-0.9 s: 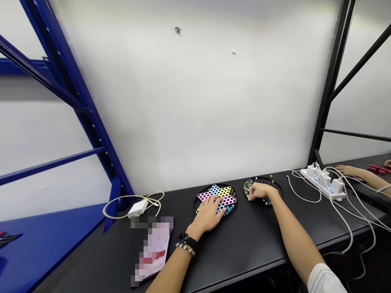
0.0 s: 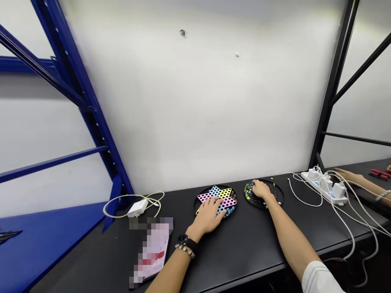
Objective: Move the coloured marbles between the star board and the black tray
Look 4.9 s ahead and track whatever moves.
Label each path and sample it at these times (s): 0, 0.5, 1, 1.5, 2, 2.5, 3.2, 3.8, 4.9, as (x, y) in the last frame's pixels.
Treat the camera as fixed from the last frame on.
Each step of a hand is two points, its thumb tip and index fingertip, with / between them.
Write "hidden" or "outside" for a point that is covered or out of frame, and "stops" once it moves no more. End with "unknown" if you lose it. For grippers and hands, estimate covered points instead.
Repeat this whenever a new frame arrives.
round black tray: (264, 194) (264, 194) (262, 197) (259, 196) stops
handful of blue marbles: hidden hidden hidden hidden hidden hidden hidden (257, 178) (272, 198)
right hand: (255, 187)/(253, 182) (251, 186)/(251, 186) (247, 188)/(248, 186) (242, 190)/(243, 188) (240, 191)/(241, 189) (240, 191)/(240, 189) (240, 190)/(240, 189) (256, 171)/(255, 175) (273, 206)/(270, 202)

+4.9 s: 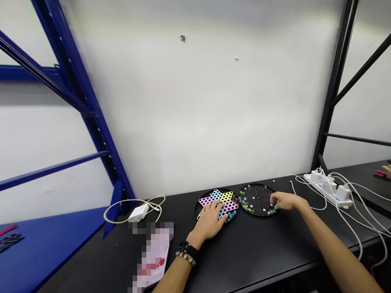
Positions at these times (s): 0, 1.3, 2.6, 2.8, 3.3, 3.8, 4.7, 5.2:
left hand: (226, 213)/(225, 205) (198, 202)/(207, 202) (219, 203)/(223, 207) (221, 203)/(226, 208) (224, 204)/(227, 209) (226, 204)/(228, 209) stops
right hand: (276, 209)/(273, 205) (202, 221)/(199, 218) (250, 206)/(249, 208) (250, 210)/(245, 209) (254, 212)/(246, 208) (249, 211)/(245, 208) (248, 205)/(249, 201) (249, 199)/(248, 196)

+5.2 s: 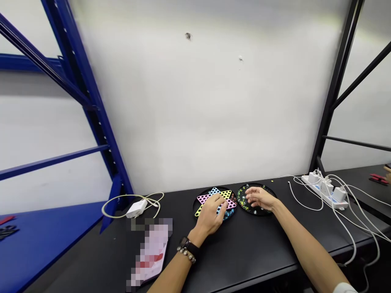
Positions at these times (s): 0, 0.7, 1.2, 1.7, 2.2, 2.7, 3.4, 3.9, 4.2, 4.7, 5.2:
handful of yellow-green marbles: (252, 199) hidden hidden hidden (239, 205) hidden hidden hidden (256, 182) (253, 187) (239, 191)
left hand: (226, 202)/(227, 209) (236, 220)/(240, 213) (233, 221)/(234, 218) (236, 212)/(235, 211) (233, 206)/(237, 202) (231, 208)/(235, 208) (231, 209)/(235, 210) (231, 209)/(235, 210) (231, 208)/(235, 210) (220, 204)/(219, 199) (206, 205)/(205, 204)
right hand: (247, 198)/(246, 195) (247, 206)/(246, 202) (242, 200)/(242, 200) (243, 192)/(246, 196) (234, 192)/(237, 205) (244, 191)/(243, 188) (240, 192)/(239, 191) (242, 183)/(243, 186) (256, 173)/(253, 176) (253, 175)/(248, 182) (234, 184)/(239, 190)

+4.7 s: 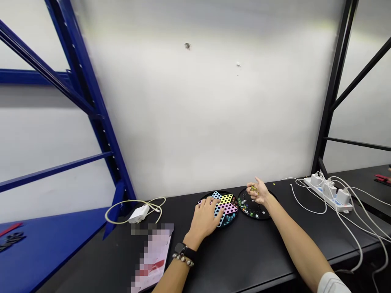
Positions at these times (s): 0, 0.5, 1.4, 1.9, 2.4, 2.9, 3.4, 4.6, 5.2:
handful of yellow-green marbles: (254, 190) (240, 194) hidden hidden hidden (203, 223) (203, 223) hidden hidden
left hand: (222, 208)/(221, 203) (208, 209)/(206, 208) (200, 194)/(200, 201) (202, 195)/(202, 200) (204, 195)/(204, 200) (202, 195)/(202, 200) (200, 194)/(200, 201) (214, 224)/(208, 225) (205, 217)/(208, 218)
right hand: (254, 178)/(249, 185) (235, 188)/(241, 194) (196, 225)/(192, 215) (195, 227)/(193, 213) unknown

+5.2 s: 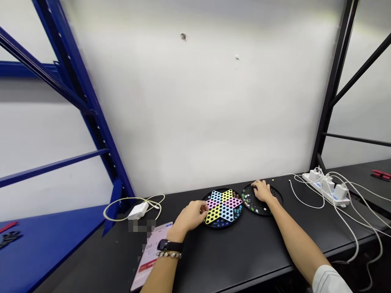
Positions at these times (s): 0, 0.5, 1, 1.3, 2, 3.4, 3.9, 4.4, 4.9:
left hand: (205, 213)/(208, 214) (212, 209)/(213, 210) (214, 209)/(214, 212) (214, 209)/(214, 212) (215, 207)/(215, 210) (217, 204)/(216, 212) (219, 205)/(216, 214) (220, 206)/(217, 214) (224, 205)/(223, 213)
right hand: (255, 189)/(251, 186) (257, 175)/(255, 179) (244, 199)/(246, 197) (245, 201)/(246, 200) (256, 176)/(255, 181) (246, 190)/(250, 197) (245, 196)/(249, 200) (248, 211)/(249, 208) (247, 193)/(248, 193)

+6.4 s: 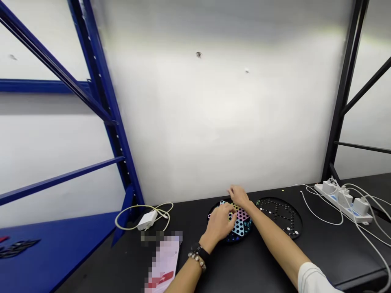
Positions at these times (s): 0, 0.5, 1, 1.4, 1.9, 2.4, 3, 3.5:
handful of green marbles: (246, 202) (236, 203) (226, 203) (226, 203) hidden hidden hidden hidden
left hand: (234, 212)/(235, 213) (234, 213)/(233, 218) (231, 219)/(232, 215) (231, 218)/(232, 215) (253, 217)/(255, 213) (260, 217)/(260, 214) (262, 206)/(263, 203) (263, 197)/(264, 195)
right hand: (228, 191)/(232, 196) (226, 213)/(226, 202) (254, 198)/(251, 194) (257, 204)/(254, 204) (259, 205)/(259, 204) (265, 189)/(264, 190) (259, 188)/(259, 197) (263, 185)/(264, 193)

